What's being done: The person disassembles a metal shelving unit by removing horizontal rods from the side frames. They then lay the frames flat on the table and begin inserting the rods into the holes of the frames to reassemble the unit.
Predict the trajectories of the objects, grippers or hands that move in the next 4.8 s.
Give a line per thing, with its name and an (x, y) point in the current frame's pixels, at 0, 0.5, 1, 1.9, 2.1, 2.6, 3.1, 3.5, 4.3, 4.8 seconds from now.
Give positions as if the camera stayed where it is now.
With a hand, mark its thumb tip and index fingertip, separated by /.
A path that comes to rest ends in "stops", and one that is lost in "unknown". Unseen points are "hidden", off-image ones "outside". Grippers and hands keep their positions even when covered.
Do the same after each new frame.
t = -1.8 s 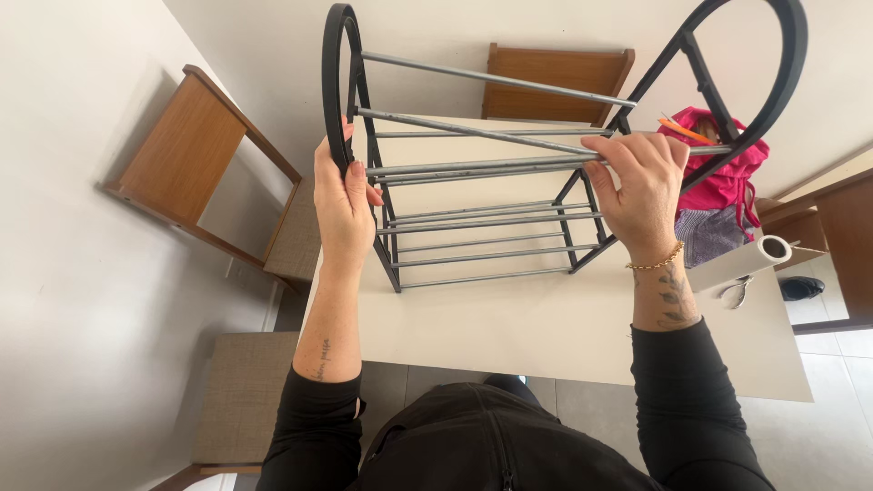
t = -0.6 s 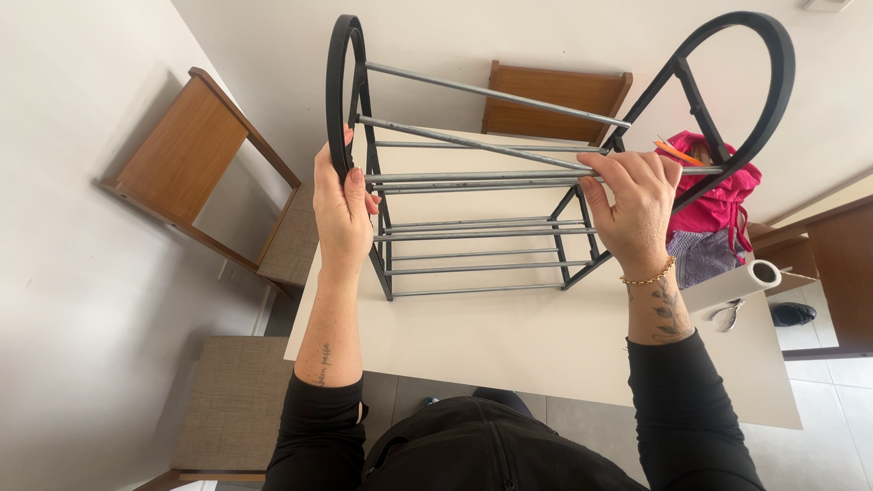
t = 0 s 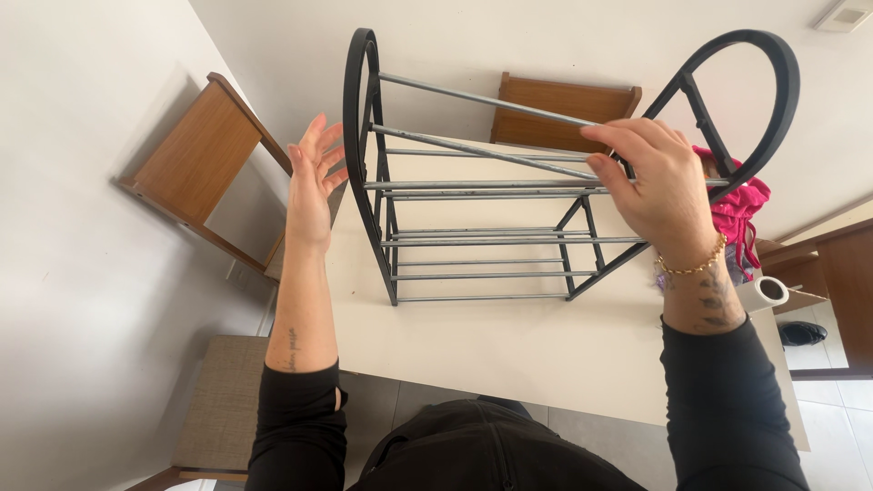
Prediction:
black-framed metal shoe rack: (511, 211) (506, 204) (490, 196) (499, 194) (500, 196) (508, 205) (505, 209) (501, 201) (497, 196) (496, 190)
silver metal rod: (488, 153) (488, 153) (574, 85) (617, 98) (638, 78) (522, 338) (531, 327) (542, 316) stops
silver metal rod: (502, 104) (502, 104) (502, 104) (502, 104) (502, 104) (502, 104) (502, 104) (502, 104) (520, 78) hidden
left hand: (289, 148)/(322, 116) (344, 94)/(364, 131) (374, 104)/(385, 122) (353, 91)/(364, 116) (364, 91)/(369, 113) (375, 89)/(377, 112) (352, 86)/(368, 94) outside (383, 27)/(382, 27) (364, 26)/(371, 24)
right hand: (590, 157)/(590, 133) (456, 131)/(450, 107) (401, 122)/(423, 116) (436, 102)/(446, 108) (480, 63)/(516, 67) (401, 344)/(401, 329) (478, 331)/(456, 317) (480, 147)/(468, 134) (419, 62)/(429, 74) unknown

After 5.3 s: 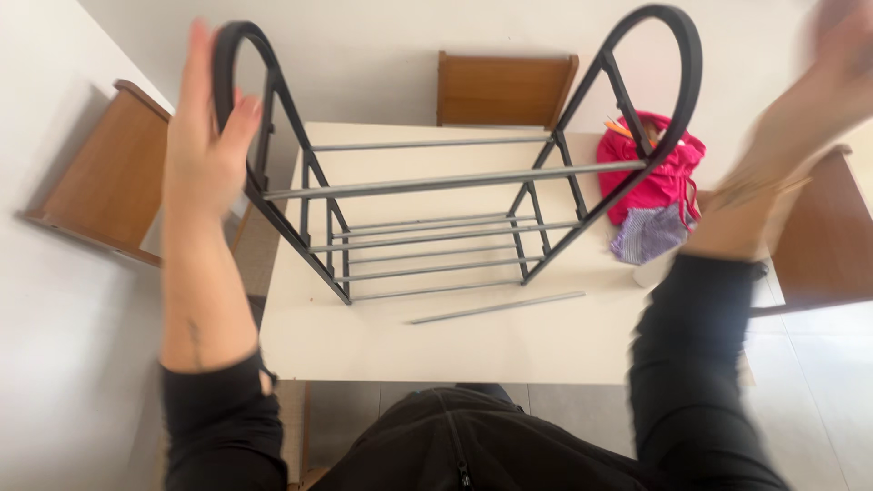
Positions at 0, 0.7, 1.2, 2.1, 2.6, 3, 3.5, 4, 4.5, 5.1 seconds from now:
black-framed metal shoe rack: (443, 205) (460, 202) (484, 200) (484, 207) (454, 213) (445, 219) (438, 216) (442, 211) (446, 213) (441, 218)
silver metal rod: hidden (544, 229) (526, 241) stops
left hand: (254, 104)/(202, 34) (349, 258)/(294, 247) (610, 184)/(627, 156) (623, 228)/(647, 206) (545, 239)/(555, 223) (435, 284)/(430, 270) (491, 292)/(491, 261) (506, 264)/(510, 261) (517, 260)/(511, 261) (508, 268)/(503, 259)
right hand: (814, 50)/(845, 34) (572, 285)/(578, 287) (691, 165)/(666, 143) (691, 148)/(658, 147) (610, 193)/(601, 183) (590, 246)/(609, 237) (568, 243)/(563, 231) (552, 250)/(552, 235) (553, 247)/(554, 235) (547, 250)/(551, 237)

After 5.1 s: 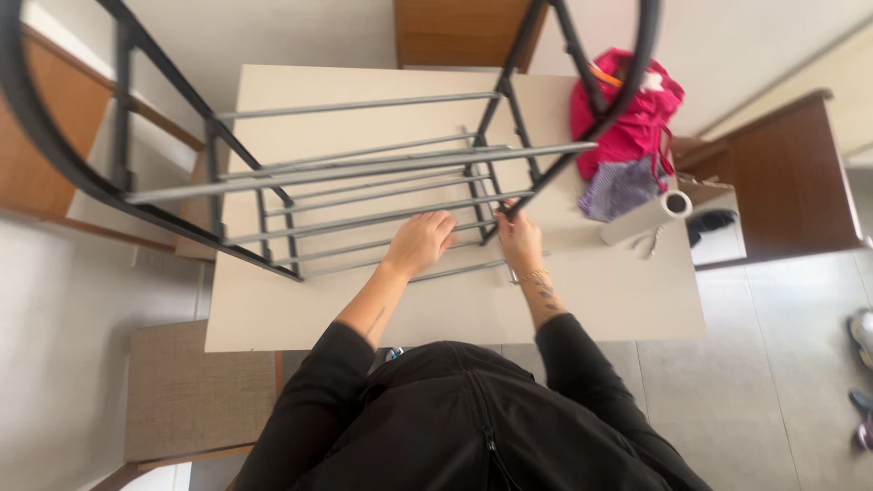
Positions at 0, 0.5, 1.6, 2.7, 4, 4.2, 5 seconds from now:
black-framed metal shoe rack: (382, 180) (361, 185) (348, 180) (356, 179) (281, 207) (281, 211) (294, 202)
silver metal rod: (362, 170) (362, 170) (362, 170) (362, 170) (264, 187) (255, 200) (317, 340)
silver metal rod: (366, 161) (366, 161) (342, 157) (331, 309) (136, 380) stops
left hand: (454, 237)/(449, 227) (178, 274)/(156, 240) (198, 149)/(221, 166) (200, 139)/(225, 153) outside/(52, 156) outside/(81, 168) (40, 194)/(75, 129)
right hand: (501, 217)/(506, 202) (349, 242)/(334, 231) (214, 169)/(237, 182) (168, 365)/(157, 347) (135, 192)/(137, 173) (136, 194)/(147, 186) (307, 310)/(297, 302)

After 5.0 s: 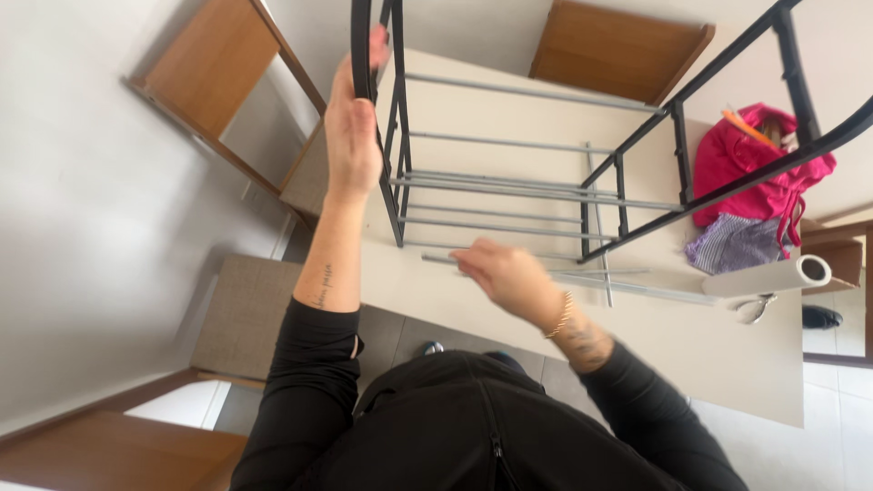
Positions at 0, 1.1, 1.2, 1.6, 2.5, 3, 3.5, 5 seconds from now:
black-framed metal shoe rack: (525, 164) (520, 155) (523, 160) (523, 163) (527, 163) (516, 159) (547, 146) (514, 143)
silver metal rod: (573, 278) (540, 288) stops
silver metal rod: (539, 194) (539, 194) (541, 187) (541, 193) (547, 189) (552, 175) (521, 181) (521, 181)
left hand: (357, 105)/(381, 60) (377, 170)/(378, 121) (388, 167)/(398, 129) (391, 158)/(407, 163) (398, 168)/(410, 174) (382, 160)/(395, 164) (451, 190)/(428, 155) (404, 70)/(408, 69)
right hand: (467, 269)/(457, 260) (436, 195)/(430, 175) (417, 186)/(424, 180) (409, 183)/(421, 182) (411, 184)/(431, 184) (431, 165)/(447, 167) (600, 196)/(631, 177) (424, 76)/(424, 87)

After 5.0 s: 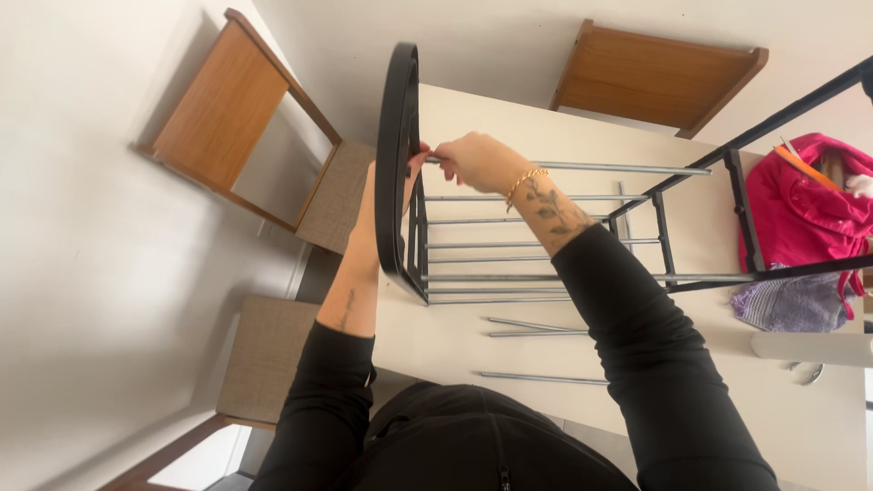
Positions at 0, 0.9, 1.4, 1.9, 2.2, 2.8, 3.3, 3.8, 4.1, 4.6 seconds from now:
black-framed metal shoe rack: (546, 232) (544, 230) (552, 229) (554, 230) (559, 231) (565, 233) (566, 234) (555, 240) stops
silver metal rod: (569, 166) (568, 171) (582, 160) (587, 164) (580, 164) (590, 163) (591, 167) (651, 150) (654, 125) (852, 400)
left hand: (421, 158)/(424, 154) (427, 156)/(428, 161) (434, 145)/(431, 141) (436, 144)/(432, 142) (440, 145)/(440, 147) (447, 142)/(447, 148) (444, 144)/(446, 147) (430, 137)/(433, 139) (433, 135)/(436, 136) (434, 129)/(439, 129)
right hand: (444, 164)/(443, 173) (439, 163)/(447, 172) (436, 160)/(456, 160) (438, 159)/(462, 161) (442, 156)/(459, 164) (450, 152)/(468, 157) (449, 153)/(474, 158) (482, 148)/(508, 147) (577, 115)/(578, 114) (727, 334)/(718, 318)

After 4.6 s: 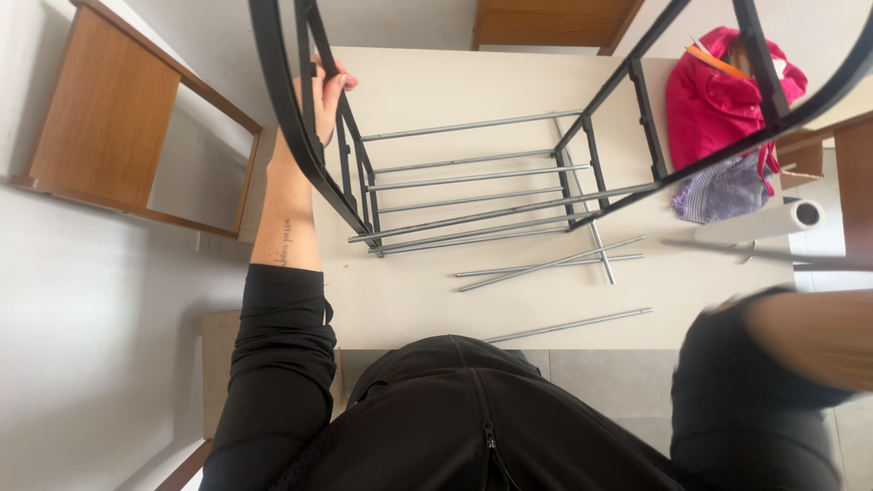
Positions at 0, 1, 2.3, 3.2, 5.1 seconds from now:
black-framed metal shoe rack: (491, 170) (483, 174) (481, 165) (483, 168) (472, 158)
silver metal rod: (771, 255) (491, 296) stops
silver metal rod: (477, 177) (477, 177) (475, 185) (482, 179) (732, 258)
left hand: (338, 70)/(344, 69) (345, 89)/(336, 68) (336, 136)/(316, 66) (359, 168)/(365, 187) (322, 185)/(327, 192)
right hand: (653, 217)/(644, 204) (459, 291)/(452, 282) (396, 191)/(401, 192) (380, 190)/(383, 191) (862, 289)/(845, 281)

